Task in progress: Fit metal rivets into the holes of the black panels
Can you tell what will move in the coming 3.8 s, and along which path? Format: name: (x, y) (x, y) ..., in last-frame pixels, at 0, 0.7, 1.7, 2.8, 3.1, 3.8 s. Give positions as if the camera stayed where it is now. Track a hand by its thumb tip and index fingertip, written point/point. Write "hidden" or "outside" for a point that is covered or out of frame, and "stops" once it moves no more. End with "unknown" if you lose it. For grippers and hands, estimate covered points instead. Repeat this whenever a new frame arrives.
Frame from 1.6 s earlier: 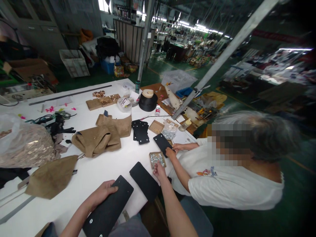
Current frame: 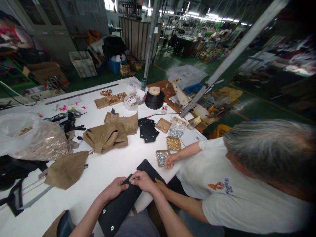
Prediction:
black panel with corner holes: (120, 205) (120, 205) (117, 201) (118, 200) (118, 201) (128, 180)
small silver rivet: (130, 180) (130, 178) (126, 174) (126, 176) (127, 177) (140, 169)
left hand: (129, 186)/(129, 186) (128, 185)/(128, 186) (125, 180)/(126, 180) (126, 182)/(127, 182) (126, 183)/(127, 183) (111, 174)/(111, 172)
right hand: (132, 182)/(130, 181) (134, 175)/(134, 172) (138, 179)/(138, 178) (134, 186)/(132, 181) (134, 187)/(134, 184) (142, 181)/(146, 180)

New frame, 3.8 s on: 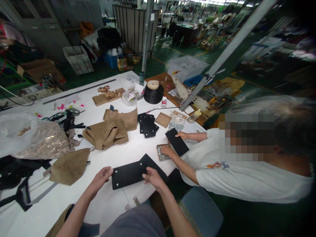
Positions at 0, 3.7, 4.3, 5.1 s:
black panel with corner holes: (129, 174) (150, 127) stops
black panel with corner holes: (155, 169) (158, 166) (159, 167) (164, 166)
left hand: (112, 169)/(112, 168) (118, 184)/(117, 187) (118, 182)/(117, 186) (120, 181)/(119, 185)
right hand: (143, 175)/(147, 174) (156, 180)/(155, 173) (156, 179)/(157, 172) (158, 178)/(158, 170)

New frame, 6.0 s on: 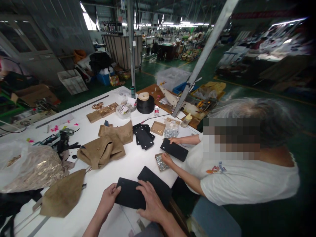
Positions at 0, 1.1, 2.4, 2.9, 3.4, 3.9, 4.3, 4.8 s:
black panel with corner holes: (132, 194) (131, 193) (130, 194) (130, 196) (130, 197) (131, 198) (132, 199) (133, 202)
small silver rivet: hidden hidden hidden hidden (164, 165) (162, 165) (159, 167) (134, 190)
left hand: (121, 185)/(123, 188) (117, 190)/(119, 190) (118, 192)/(120, 192) (118, 194)/(120, 195) (119, 194)/(121, 194) (120, 194)/(122, 195) (121, 194)/(123, 196) (124, 194)/(124, 198)
right hand: (140, 214)/(137, 190) (147, 194)/(150, 195) (162, 163)/(161, 162) (164, 161)/(163, 161) (165, 163)/(165, 162) (164, 164)/(162, 162) (161, 166)/(159, 166) (134, 186)/(134, 185)

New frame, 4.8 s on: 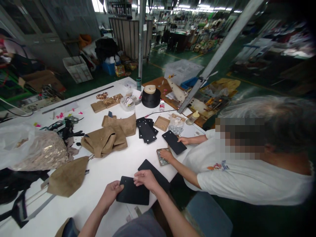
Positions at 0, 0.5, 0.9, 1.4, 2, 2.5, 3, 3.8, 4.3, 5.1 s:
black panel with corner holes: (133, 192) (134, 197) (133, 196) (134, 195) (118, 192) (116, 204) (119, 207) (120, 212) (130, 199) (119, 208)
small silver rivet: (135, 181) (128, 181) hidden hidden hidden (131, 191) (134, 199) (135, 200) stops
small silver rivet: hidden hidden hidden hidden hidden hidden (133, 183) (129, 189) hidden hidden
left hand: (125, 184)/(124, 187) (126, 187)/(125, 190) (126, 187)/(125, 190) (128, 190)/(128, 188) (120, 177)/(121, 175) (121, 187)/(119, 190) (124, 193)/(124, 194) (126, 195)/(126, 195) (127, 197)/(128, 196) (125, 195)/(128, 193)
right hand: (135, 177)/(135, 176) (129, 184)/(128, 183) (130, 185)/(128, 177) (131, 184)/(130, 182) (131, 176)/(130, 176) (138, 174)/(136, 175) (133, 181)/(134, 178) (130, 190)/(130, 189) (133, 195)/(131, 189) (133, 192)/(131, 189)

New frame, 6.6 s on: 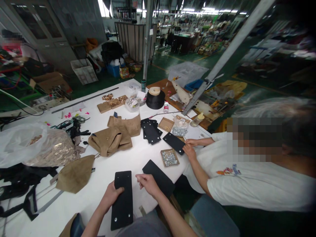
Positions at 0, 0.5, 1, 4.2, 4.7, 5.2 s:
small silver rivet: (129, 216) (129, 217) (129, 217) (116, 226) hidden hidden
small silver rivet: (137, 176) (134, 178) (135, 177) (135, 190) (137, 189) (140, 189)
left hand: (123, 188)/(123, 185) (125, 189)/(127, 184) (128, 191)/(130, 185) (126, 189)/(125, 192) (129, 187)/(127, 191) (132, 187)/(130, 190)
right hand: (138, 177)/(136, 179) (134, 178)/(134, 174) (137, 180)/(135, 179) (170, 157)/(170, 157) (170, 161)/(169, 162) (170, 157)/(169, 159)

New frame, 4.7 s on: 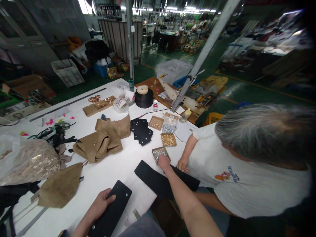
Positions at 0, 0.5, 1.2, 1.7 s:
black panel with corner holes: (111, 211) (112, 211) (117, 213) (118, 214)
small silver rivet: (126, 195) (128, 194) (133, 197) (134, 199)
left hand: (117, 194)/(116, 197) (119, 193)/(118, 196) (124, 196)/(123, 197) (125, 199)/(125, 199)
right hand: (160, 160)/(160, 160) (160, 156)/(159, 158) (130, 188)/(128, 187) (129, 192)/(126, 191)

